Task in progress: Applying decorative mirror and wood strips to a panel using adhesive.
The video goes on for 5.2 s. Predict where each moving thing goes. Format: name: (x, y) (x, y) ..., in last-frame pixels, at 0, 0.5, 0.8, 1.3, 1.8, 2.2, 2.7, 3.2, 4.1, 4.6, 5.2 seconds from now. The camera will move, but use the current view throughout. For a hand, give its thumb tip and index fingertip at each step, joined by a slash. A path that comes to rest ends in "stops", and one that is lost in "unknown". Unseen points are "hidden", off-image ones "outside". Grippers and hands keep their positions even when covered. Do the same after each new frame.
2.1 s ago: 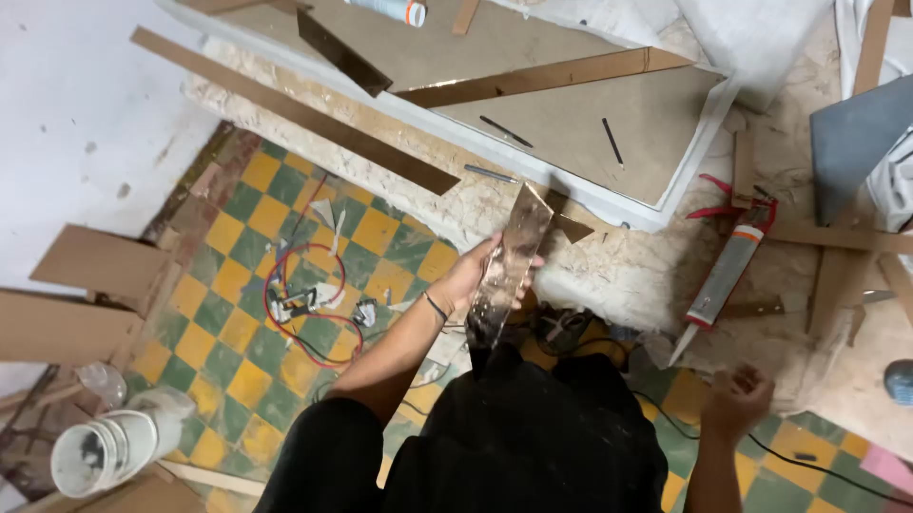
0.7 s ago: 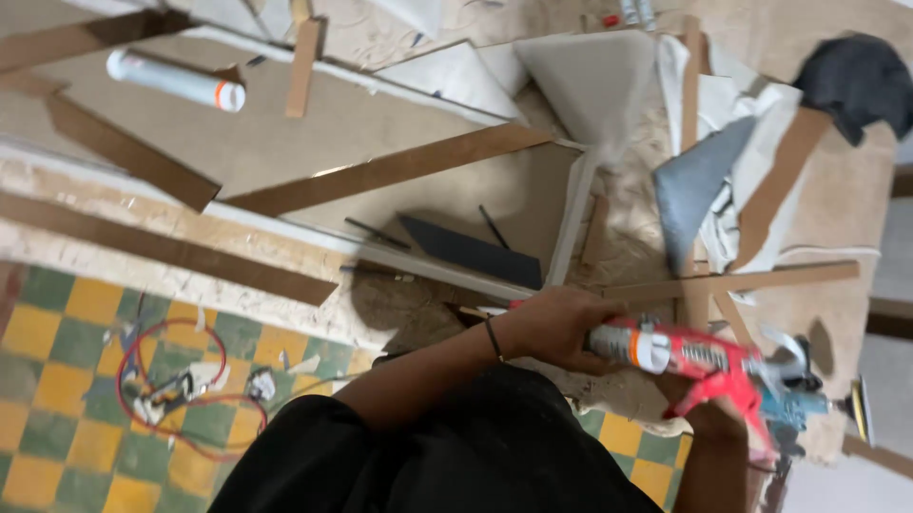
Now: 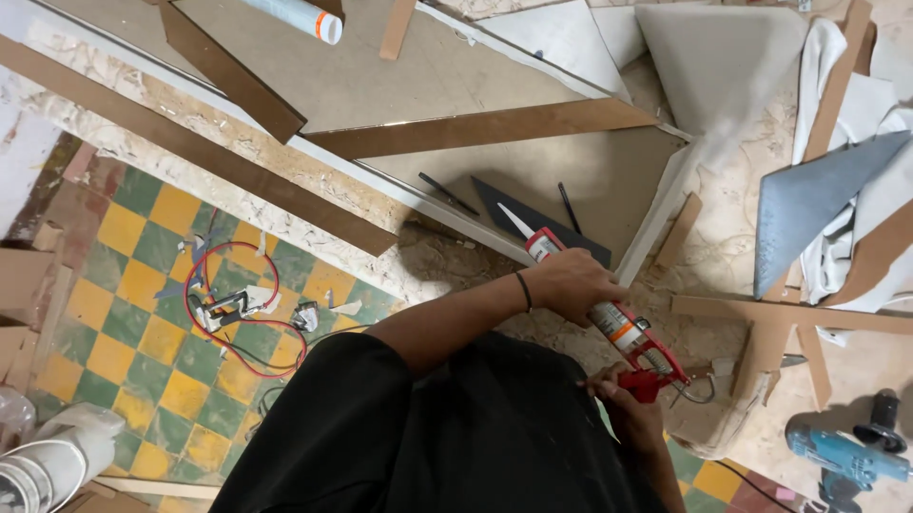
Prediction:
short angled bronze mirror strip: (539, 228) (539, 228) (539, 228) (539, 228) (539, 228) (539, 228) (526, 231) (523, 222) (496, 164) (524, 133) (520, 146)
red caulking gun with adhesive tube: (613, 316) (633, 331) (665, 376) (679, 400) (669, 387) (679, 336) (686, 343) (682, 332) (676, 316) stops
left hand: (587, 322)/(614, 300) (609, 335)/(632, 319) (642, 372)/(670, 361) (657, 396)/(692, 388) (676, 390)/(713, 395) (530, 260)/(566, 208) (521, 239)/(540, 217) (549, 219)/(544, 224) (493, 170)/(503, 160) (491, 180)/(502, 182) (524, 197)/(541, 177)
right hand: (609, 390)/(613, 388) (637, 389)/(634, 392) (665, 433)/(662, 440) outside/(677, 472) (661, 435)/(655, 423) (648, 360)/(685, 362) (652, 361)/(674, 372) (648, 342)/(675, 346) (530, 249)/(542, 224) (530, 219)/(556, 196) (523, 218)/(549, 195)

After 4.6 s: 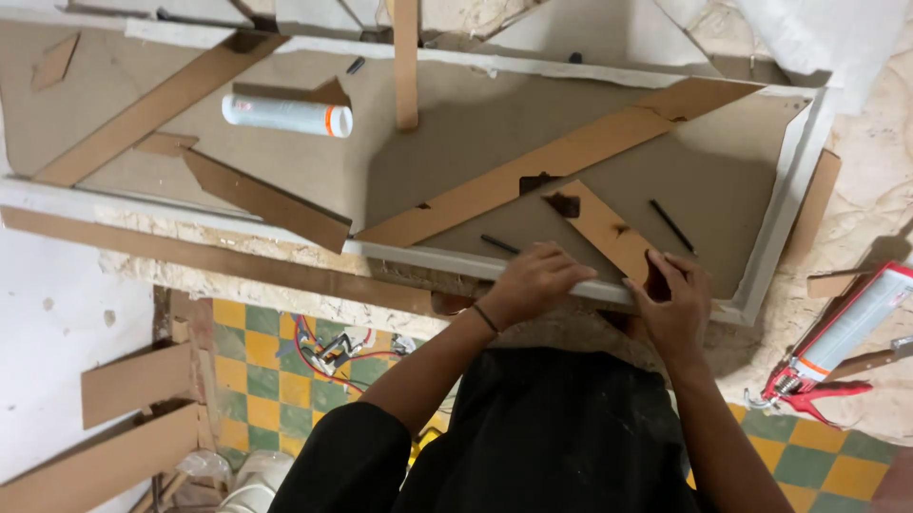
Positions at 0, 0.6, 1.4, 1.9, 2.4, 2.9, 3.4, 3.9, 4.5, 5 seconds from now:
short angled bronze mirror strip: (609, 232) (601, 228) (632, 263) (625, 257) (618, 247) (615, 240) (616, 248) (611, 244) (620, 240) (613, 224)
left hand: (575, 270)/(589, 270) (610, 253)/(626, 231) (602, 266)/(626, 235) (595, 267)/(621, 236) (617, 251)/(630, 231) (596, 257)/(613, 230) (593, 267)/(621, 234) (600, 263)/(622, 232) (574, 216)/(555, 154) (531, 178)/(529, 137)
right hand: (627, 281)/(653, 250) (617, 280)/(642, 248) (725, 289)/(726, 278) (694, 305)/(694, 295) (674, 298)/(698, 309) (703, 300)/(706, 290) (706, 308)/(694, 299) (702, 305)/(691, 295) (698, 302)/(697, 290) (699, 288)/(700, 280)

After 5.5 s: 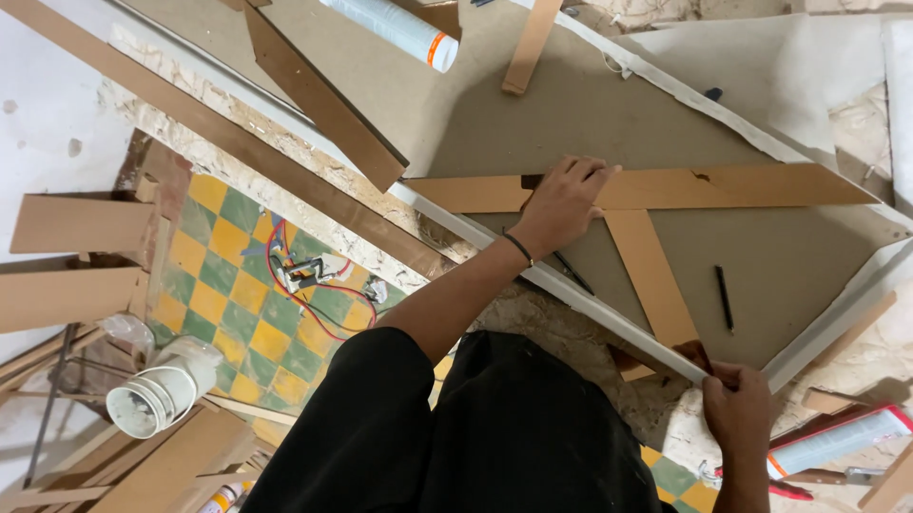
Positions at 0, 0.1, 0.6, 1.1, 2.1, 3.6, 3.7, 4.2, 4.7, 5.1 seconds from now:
short angled bronze mirror strip: (653, 285) (652, 286) (654, 282) (748, 303) (804, 290) (625, 263) (632, 275) (733, 425) stops
left hand: (598, 208)/(616, 167) (597, 208)/(616, 167) (598, 213)/(613, 169) (591, 229)/(581, 182) (608, 231)/(609, 178) (617, 223)/(618, 178) (620, 220)/(617, 180) (614, 249)/(624, 200) (522, 419)/(527, 392) (489, 414)/(490, 389)
right hand: (715, 382)/(715, 375) (715, 382)/(717, 375) (733, 367)/(726, 356) (752, 394)/(752, 375) (680, 337)/(697, 323) (664, 323)/(693, 297) (677, 345)/(710, 322) (743, 417)/(789, 405) (710, 428)/(794, 433) (636, 430)/(702, 414)

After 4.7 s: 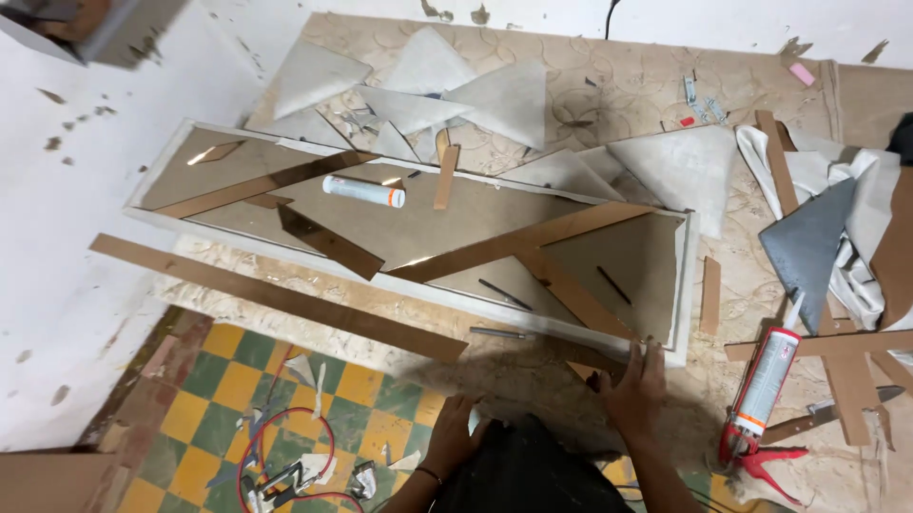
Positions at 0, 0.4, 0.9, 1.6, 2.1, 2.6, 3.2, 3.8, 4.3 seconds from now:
left hand: (486, 422)/(482, 397) (461, 443)/(456, 421) (407, 371)/(407, 364) (329, 259)/(349, 238) (339, 285)/(342, 265) (307, 373)/(315, 341) (277, 360)/(286, 332) (297, 337)/(311, 307) (366, 347)/(374, 321)
right hand: (605, 373)/(637, 341) (574, 419)/(605, 382) unknown

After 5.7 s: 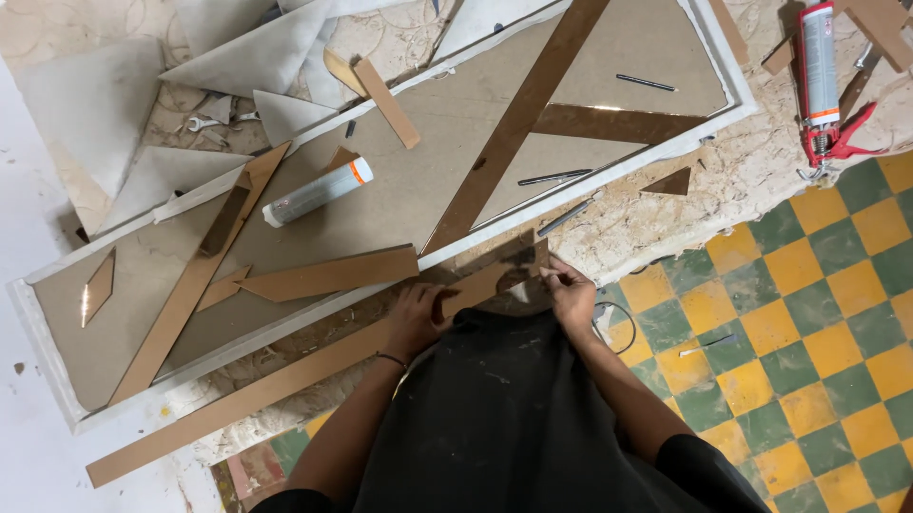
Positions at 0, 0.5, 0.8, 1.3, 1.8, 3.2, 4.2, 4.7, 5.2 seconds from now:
long bronze mirror strip: (321, 363) (410, 316) (410, 319) (369, 347) (351, 374) (347, 333) (283, 335) (254, 377) (286, 395)
left hand: (452, 316)/(442, 287) (490, 297)/(478, 259) (498, 295)/(486, 255) (472, 322)/(456, 272) (380, 364)/(378, 338) (279, 324)/(270, 318) (282, 323)/(275, 319) (354, 336)/(341, 322) (386, 353)/(368, 325)
right hand: (546, 273)/(551, 260) (604, 244)/(619, 234) (614, 237)/(622, 235) (622, 234)/(630, 228) (652, 237)/(667, 229) (560, 155)/(586, 148) (537, 147)/(541, 134) unknown

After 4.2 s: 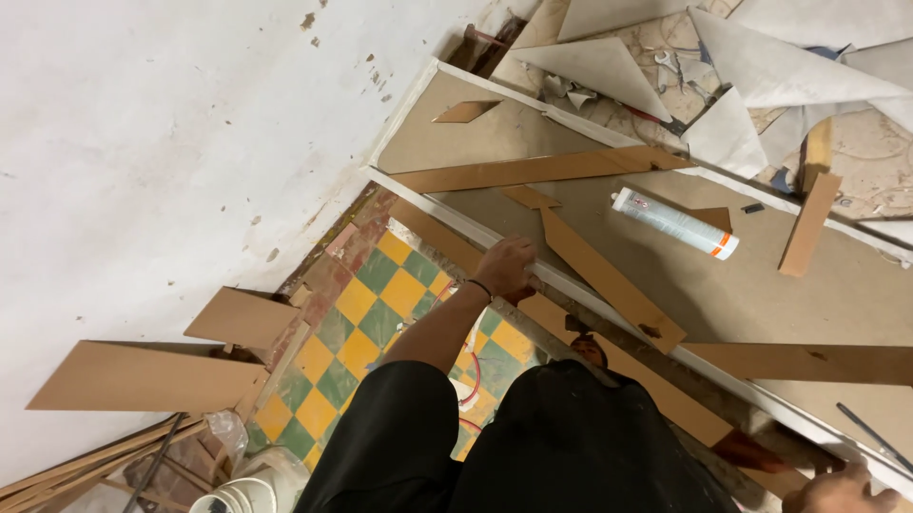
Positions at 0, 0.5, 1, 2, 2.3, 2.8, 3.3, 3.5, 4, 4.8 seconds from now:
long bronze mirror strip: (585, 336) (543, 315) (550, 361) (727, 248) (642, 244) (686, 229) (658, 238) (622, 222) (760, 147) (727, 113)
small rectangular bronze strip: (809, 225) (809, 225) (809, 225) (809, 225) (809, 225) (809, 225) (765, 327) (805, 441) (833, 457) (892, 490)
left hand: (527, 268)/(527, 261) (551, 344)/(557, 325) (540, 373)/(564, 350) (561, 376)/(558, 343) (577, 369)/(568, 332) (612, 355)/(601, 317) (568, 296)/(584, 232) (611, 256)/(641, 185) (742, 154)/(810, 130) (641, 53)/(698, 35)

